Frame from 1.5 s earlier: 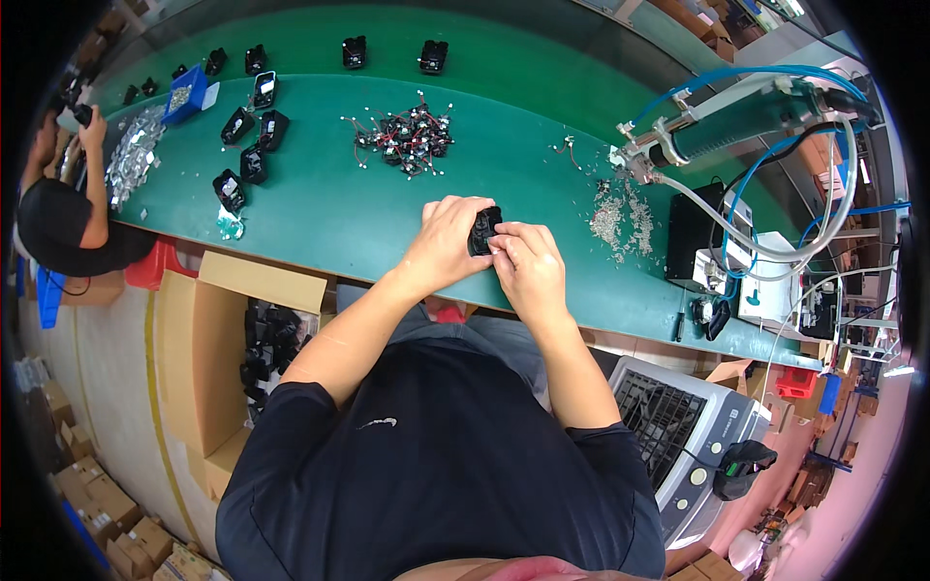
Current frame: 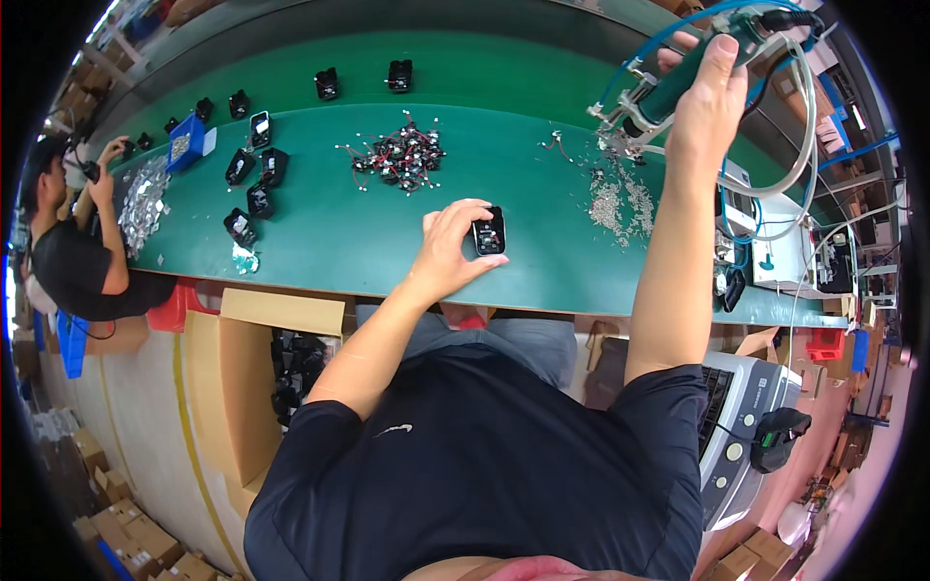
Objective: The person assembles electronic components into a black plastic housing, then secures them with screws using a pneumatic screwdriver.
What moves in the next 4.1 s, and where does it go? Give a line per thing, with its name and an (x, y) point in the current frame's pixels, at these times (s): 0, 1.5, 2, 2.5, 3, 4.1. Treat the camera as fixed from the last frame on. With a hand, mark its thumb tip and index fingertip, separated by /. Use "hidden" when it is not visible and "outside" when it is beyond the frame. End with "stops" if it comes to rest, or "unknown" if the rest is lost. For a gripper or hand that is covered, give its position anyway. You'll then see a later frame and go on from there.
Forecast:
green pneumatic screwdriver: (683, 83) (691, 160) (624, 168) (599, 150) (679, 172) (709, 97)
black plastic housing: (488, 231) (481, 238) (481, 240) (485, 236) hidden (386, 87)
black plastic housing: (260, 200) (260, 200) (260, 200) (260, 200) (260, 200) (326, 225)
left hand: (500, 262)/(488, 216) (501, 269)/(487, 237) (506, 275)/(491, 212) (504, 272)/(490, 201) (465, 102)/(453, 74) (333, 236)/(329, 233)
right hand: (724, 42)/(704, 43) (769, 227)/(635, 104) (672, 212)/(555, 133) (654, 178)/(553, 114) (660, 169)/(690, 147) (419, 188)/(423, 178)

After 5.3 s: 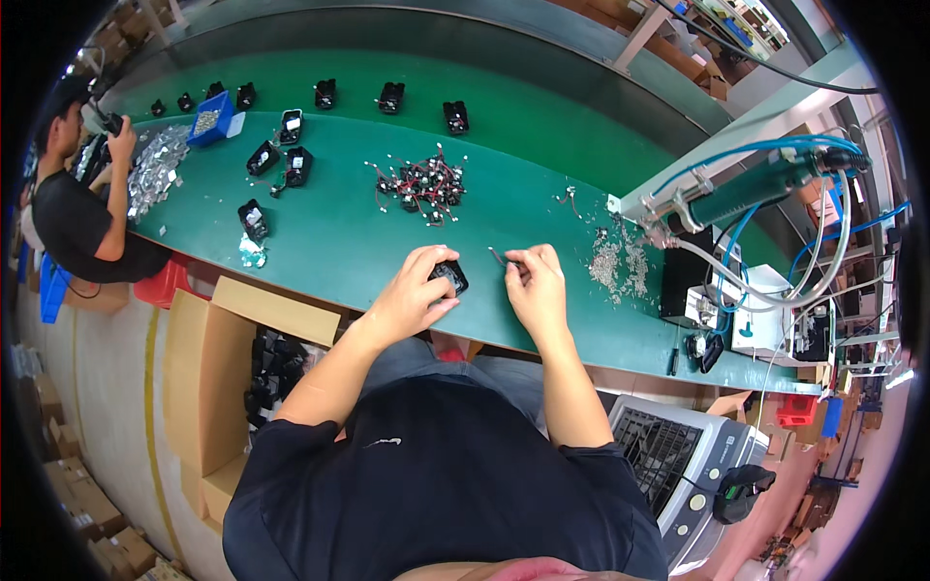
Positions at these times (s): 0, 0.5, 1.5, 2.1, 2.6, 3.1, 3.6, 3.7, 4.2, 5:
green pneumatic screwdriver: (748, 186) (748, 186) (748, 186) (748, 186) (748, 186) (748, 186) (692, 169) (674, 188) (633, 236) (667, 227)
black plastic housing: (448, 277) (470, 271) stops
small wired component: (503, 261) (527, 303) (473, 324) (484, 282) hidden hidden hidden hidden hidden hidden
left hand: (453, 304)/(446, 293) (478, 301)/(480, 276) (471, 310)/(466, 314) (479, 298)/(482, 243) (479, 298)/(487, 244) (482, 305)/(488, 243) (486, 303)/(476, 269) (486, 305)/(475, 274) (487, 309)/(477, 279) (486, 310)/(478, 268)
right hand: (509, 267)/(508, 255) (525, 307)/(526, 292) (484, 324)/(482, 313) (488, 288)/(489, 284) (482, 288)/(484, 281) (499, 292)/(496, 274) (750, 176)/(701, 132) (731, 210)/(670, 148) (678, 293)/(585, 193) (728, 305)/(631, 178)

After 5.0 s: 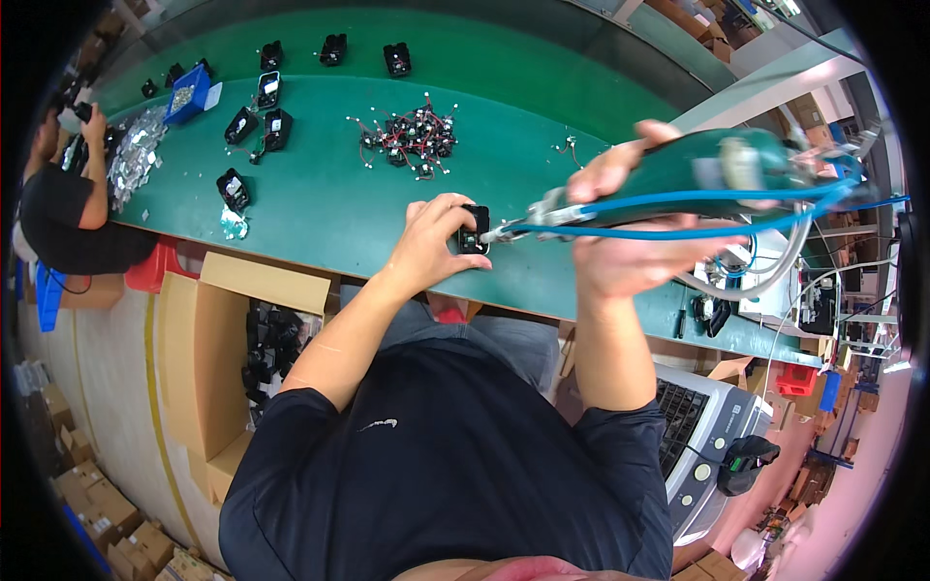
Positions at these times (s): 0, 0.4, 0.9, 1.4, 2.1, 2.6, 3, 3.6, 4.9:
green pneumatic screwdriver: (683, 182) (625, 173) (615, 173) (605, 173) (699, 199) (734, 155) stops
black plastic housing: (472, 229) (475, 233) (476, 232) (472, 234) (440, 114) (422, 54) stops
black housing with white label: (234, 189) (234, 189) (234, 189) (234, 189) (234, 189) (234, 189) (234, 189) (234, 189) (183, 171)
left hand: (484, 268)/(475, 222) (489, 272)/(481, 201) (491, 272)/(481, 197) (488, 270)/(480, 193) (453, 86)/(444, 47) (314, 118)/(292, 95) (287, 129)/(280, 105) (266, 100)/(256, 78) (190, 168)/(154, 164)
right hand: (751, 273)/(645, 125) (690, 233)/(573, 126) unknown

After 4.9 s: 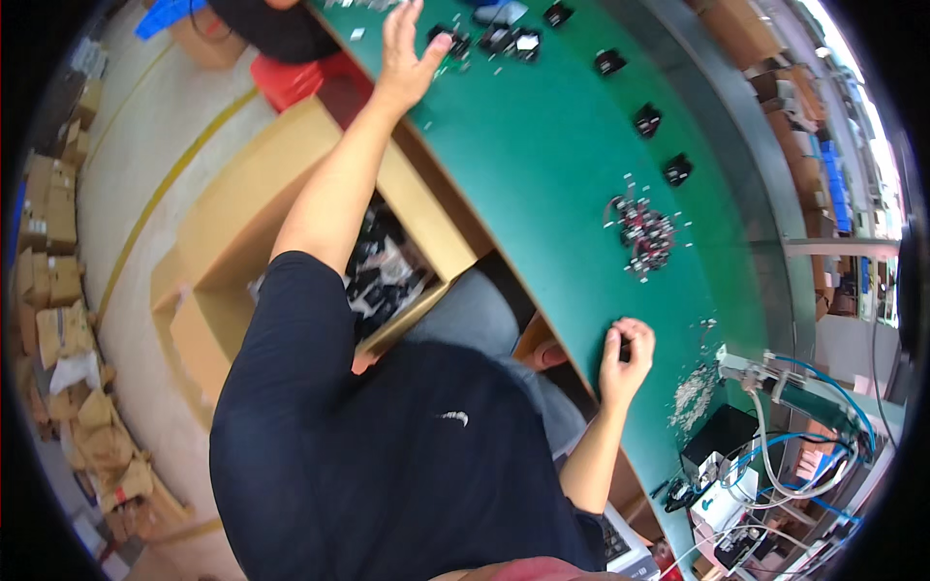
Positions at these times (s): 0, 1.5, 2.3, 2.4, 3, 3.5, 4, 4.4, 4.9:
bunch of black plastic housings: hidden (389, 297) (387, 310) (387, 304) (403, 312) (391, 315) (347, 270) (491, 126) (527, 136)
left hand: (449, 47)/(423, 6) (379, 306)/(385, 292) (378, 309)/(355, 300) (379, 304)/(361, 301) (383, 295)/(393, 303) (377, 290)/(393, 295) (333, 261)/(333, 253) (493, 121)/(473, 88) (535, 167)/(508, 121)
right hand: (616, 330)/(619, 328) (411, 302)/(419, 284) (397, 308)/(408, 269) (398, 305)/(411, 264) (382, 287)/(414, 277) (383, 286)/(398, 280) (341, 255)/(355, 233) (506, 104)/(529, 84) (545, 138)/(569, 109)

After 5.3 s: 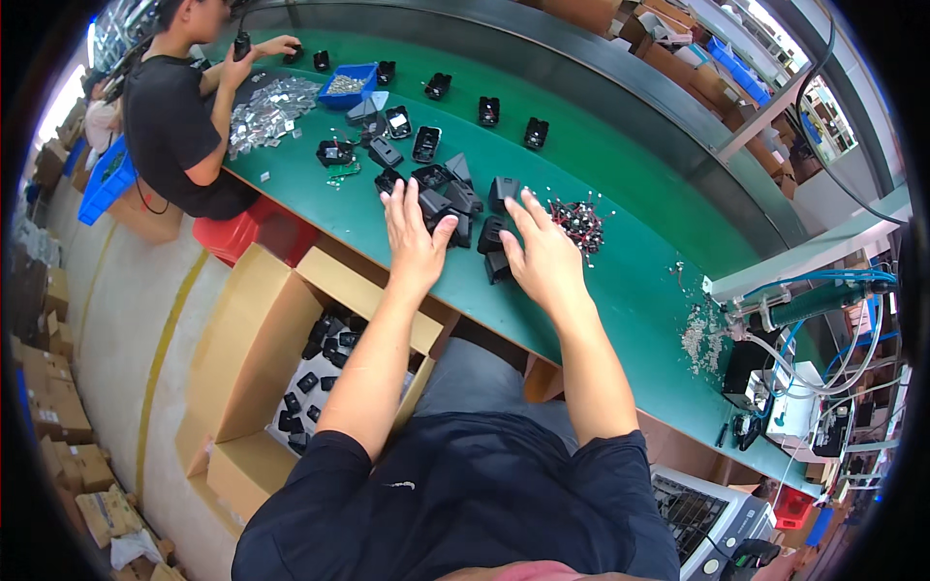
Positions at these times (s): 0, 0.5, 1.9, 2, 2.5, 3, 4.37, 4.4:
green pneumatic screwdriver: (814, 302) (814, 302) (814, 302) (814, 302) (814, 302) (814, 302) (775, 322) (772, 322)
black plastic housing: (498, 266) (494, 274) (579, 302) (598, 315) (617, 320) (624, 312) stops
small wired component: hidden hidden (590, 315) (604, 322) (618, 329) hidden hidden hidden
left hand: (457, 220)/(413, 182) (426, 279)/(398, 205) (579, 330)/(595, 270) (592, 343)/(614, 284) (605, 348)/(633, 293) (608, 328)/(643, 300) (616, 345)/(629, 318) (615, 345)/(629, 318)
right hand: (505, 236)/(516, 197) (482, 282)/(500, 241) (596, 314)/(598, 309) (606, 326)/(612, 321) (619, 338)/(625, 334) (623, 326)/(629, 326) (803, 360)/(756, 277) (797, 361)/(752, 279)

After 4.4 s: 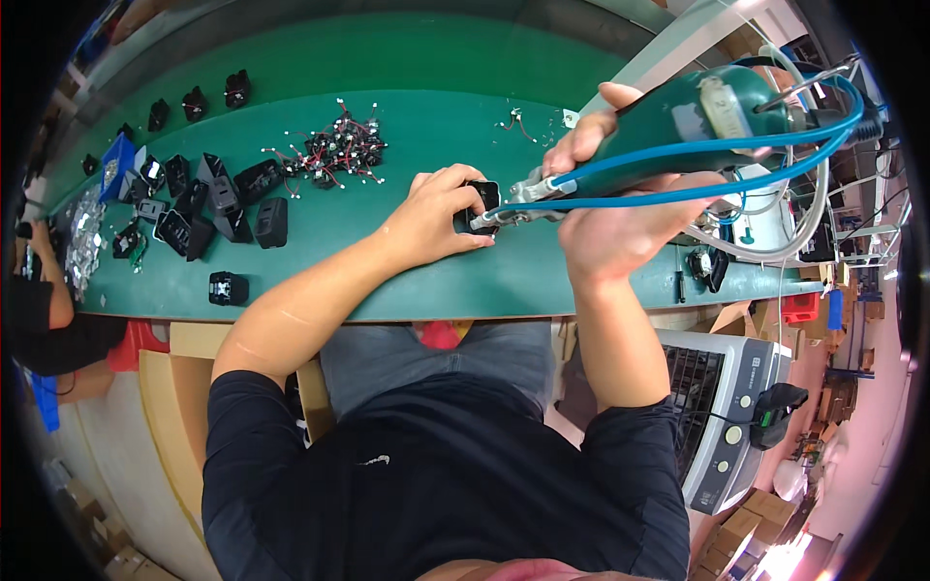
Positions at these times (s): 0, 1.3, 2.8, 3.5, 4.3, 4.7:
green pneumatic screwdriver: (671, 138) (678, 119) (697, 120) (694, 121) (669, 134) (666, 135)
left hand: (481, 244)/(482, 205) (482, 250)/(489, 198) (479, 232)/(476, 220) (483, 252)/(494, 188) (486, 253)/(476, 225) (485, 251)/(477, 223)
right hand: (748, 194)/(608, 84) (755, 185)/(617, 73) (770, 190)/(635, 63) (760, 187)/(631, 71) (735, 198)/(609, 84) (731, 200)/(606, 87)

